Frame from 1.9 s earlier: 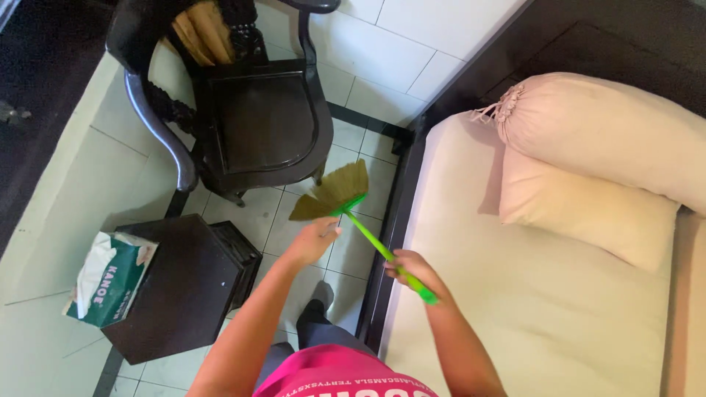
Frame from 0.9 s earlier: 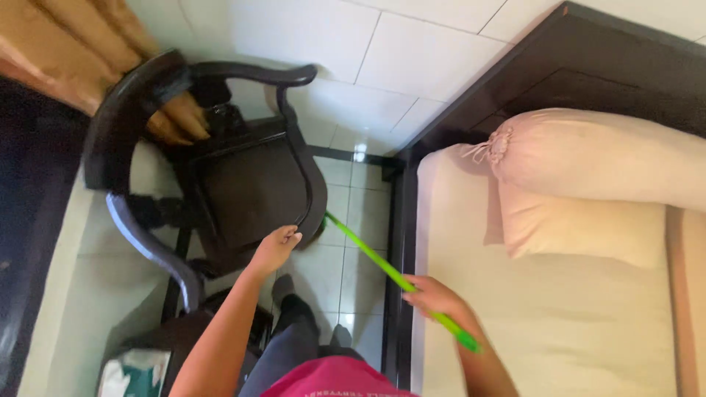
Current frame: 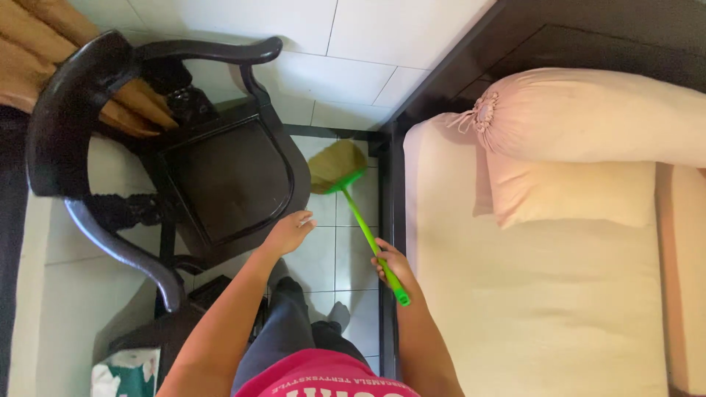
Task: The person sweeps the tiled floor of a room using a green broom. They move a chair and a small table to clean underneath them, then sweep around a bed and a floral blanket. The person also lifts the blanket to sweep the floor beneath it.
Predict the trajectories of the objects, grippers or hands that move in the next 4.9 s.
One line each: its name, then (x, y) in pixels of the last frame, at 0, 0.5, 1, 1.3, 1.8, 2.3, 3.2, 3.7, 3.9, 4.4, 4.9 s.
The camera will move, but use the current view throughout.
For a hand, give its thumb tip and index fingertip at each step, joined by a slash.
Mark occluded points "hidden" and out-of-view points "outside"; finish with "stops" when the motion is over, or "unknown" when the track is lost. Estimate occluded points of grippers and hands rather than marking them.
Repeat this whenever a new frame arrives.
green-handled broom: (353, 207) (368, 242) (358, 256) (359, 266) (378, 298) outside outside (335, 368) outside outside outside
left hand: (314, 222)/(310, 215) (323, 295)/(316, 281) (315, 306)/(308, 290) (315, 304)/(308, 288) (322, 326)/(314, 310) (284, 376)/(279, 353) outside outside outside outside outside
right hand: (378, 253)/(377, 241) (396, 271)/(384, 262) (361, 296)/(367, 281) (355, 310)/(361, 304) (395, 285)/(397, 288) (433, 396)/(430, 386) outside outside outside outside outside

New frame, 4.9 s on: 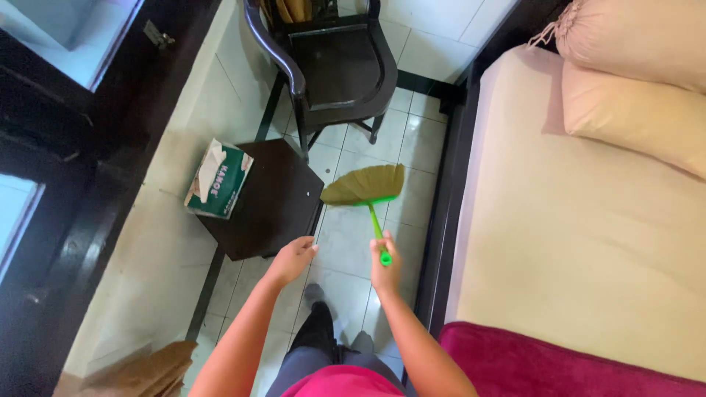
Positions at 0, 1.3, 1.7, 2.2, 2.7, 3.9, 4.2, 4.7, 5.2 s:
green-handled broom: (372, 213) (406, 311) (328, 329) (368, 325) (384, 393) (347, 290) (372, 273) (363, 197) (369, 148)
left hand: (314, 249)/(312, 241) (302, 345)/(302, 328) (250, 346)/(254, 330) (276, 352)/(280, 334) (283, 353)/(286, 334) (250, 343)/(253, 325) (260, 319)/(262, 303) (308, 224)/(304, 219) (310, 211)/(304, 208)
right hand: (375, 243)/(374, 246) (506, 350)/(473, 351) (357, 319)/(353, 346) (402, 351)/(396, 365) (473, 390)/outside (372, 340)/(367, 347) (396, 358)/(408, 341) (411, 233)/(406, 231) (398, 176)/(396, 177)

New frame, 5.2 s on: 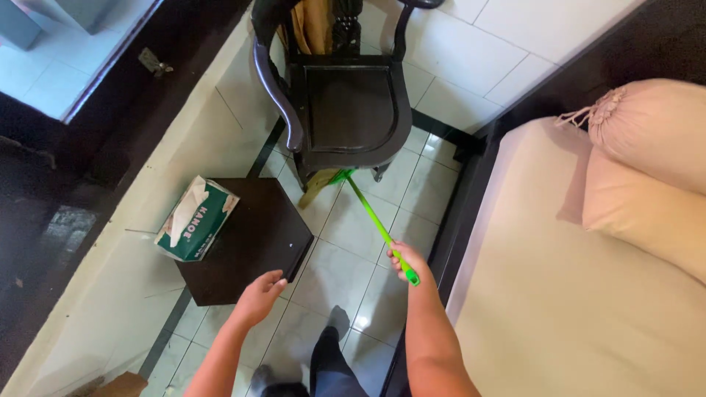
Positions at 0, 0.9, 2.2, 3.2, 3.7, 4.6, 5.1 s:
green-handled broom: (366, 206) (416, 282) (415, 192) (423, 173) (433, 174) (419, 244) (398, 318)
left hand: (283, 284)/(279, 276) (301, 275)/(303, 260) (306, 133)/(290, 125) (302, 158)/(297, 126) (326, 165)/(318, 130) (323, 183)/(317, 149) outside/(395, 392)
right hand: (392, 243)/(390, 242) (425, 382)/(437, 359) (417, 238)/(428, 226) (440, 243)/(445, 221) (453, 217)/(457, 218) (433, 306)/(430, 283) (384, 363)/(383, 355)

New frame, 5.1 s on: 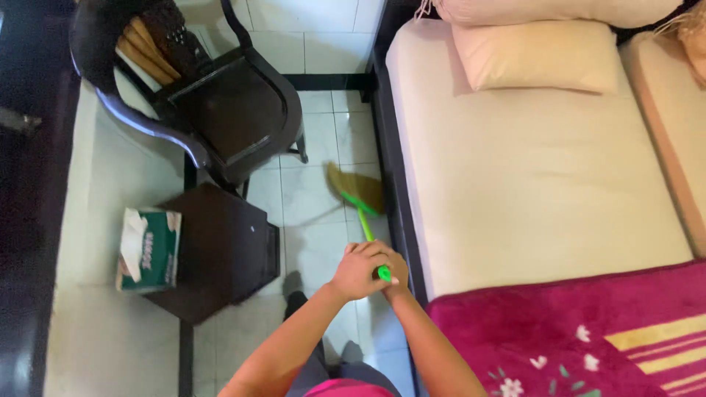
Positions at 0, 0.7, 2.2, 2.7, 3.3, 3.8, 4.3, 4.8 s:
green-handled broom: (362, 217) (342, 293) outside outside (309, 297) outside (318, 324) (289, 236)
left hand: (396, 283)/(387, 270) outside/(444, 374) outside outside outside (251, 381)/(236, 364) (239, 350)/(225, 332) (142, 262)/(130, 254)
right hand: (371, 259)/(368, 255) (361, 314)/(358, 303) outside outside (311, 328)/(320, 335) (376, 393)/outside (340, 367)/(345, 342) (310, 239)/(294, 249)

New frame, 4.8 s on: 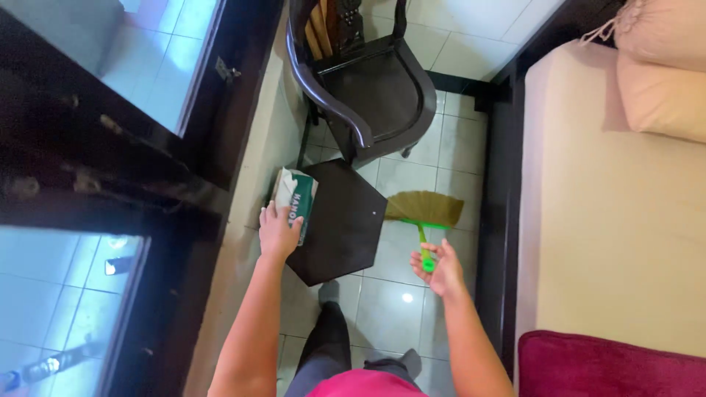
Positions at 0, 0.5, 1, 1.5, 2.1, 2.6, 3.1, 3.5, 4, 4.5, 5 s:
green-handled broom: (422, 230) (407, 204) (423, 238) (408, 209) (412, 212) (465, 249) (472, 117) (451, 133) (474, 160) (463, 257) (456, 315)
left hand: (301, 221)/(289, 210) (303, 192)/(296, 176) (321, 194)/(316, 179) (368, 194)/(367, 172) (356, 184)/(346, 158) (374, 172)/(372, 144) (396, 119)/(390, 95) (394, 119)/(376, 104) (394, 117)/(383, 107) (388, 206)/(380, 179) (399, 273)/(392, 245)
right hand: (444, 240)/(424, 244) (408, 248)/(411, 248) (432, 286)/(432, 291) (422, 252)/(420, 247) (425, 249)/(427, 241) (483, 304)/(486, 298) (484, 156)/(486, 152) (466, 154)/(466, 156) (486, 192)/(486, 194) (465, 296)/(463, 296) (463, 362)/(458, 365)

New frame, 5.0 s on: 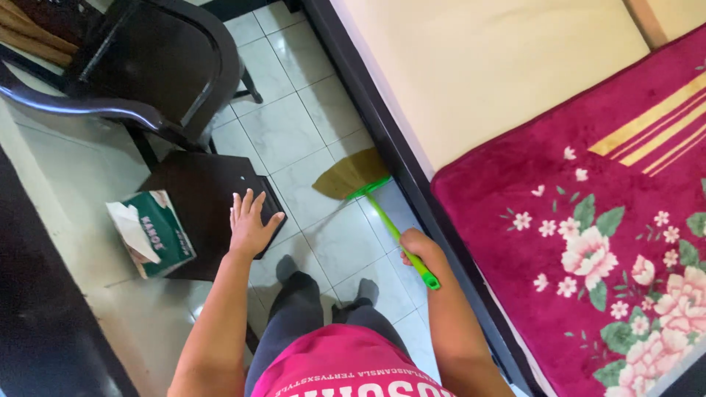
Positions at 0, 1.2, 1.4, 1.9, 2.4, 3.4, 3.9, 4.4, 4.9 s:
green-handled broom: (375, 207) (348, 219) (347, 232) (338, 214) (375, 250) (406, 259) (386, 235) (420, 278) (331, 228)
left hand: (283, 216)/(264, 196) (312, 272)/(292, 253) (301, 272)/(282, 255) (294, 264)/(279, 245) (290, 257)/(274, 236) (398, 298)/(401, 267) (392, 313)/(380, 302) (401, 303)/(402, 293) (383, 317)/(400, 295)
right hand: (401, 238)/(401, 243) (370, 245)/(359, 244) (365, 283)/(363, 260) (360, 260)/(359, 252) (388, 260)/(385, 257) (384, 268)/(386, 259) (352, 263)/(359, 265) (384, 278)/(377, 272) (349, 252)/(346, 243)

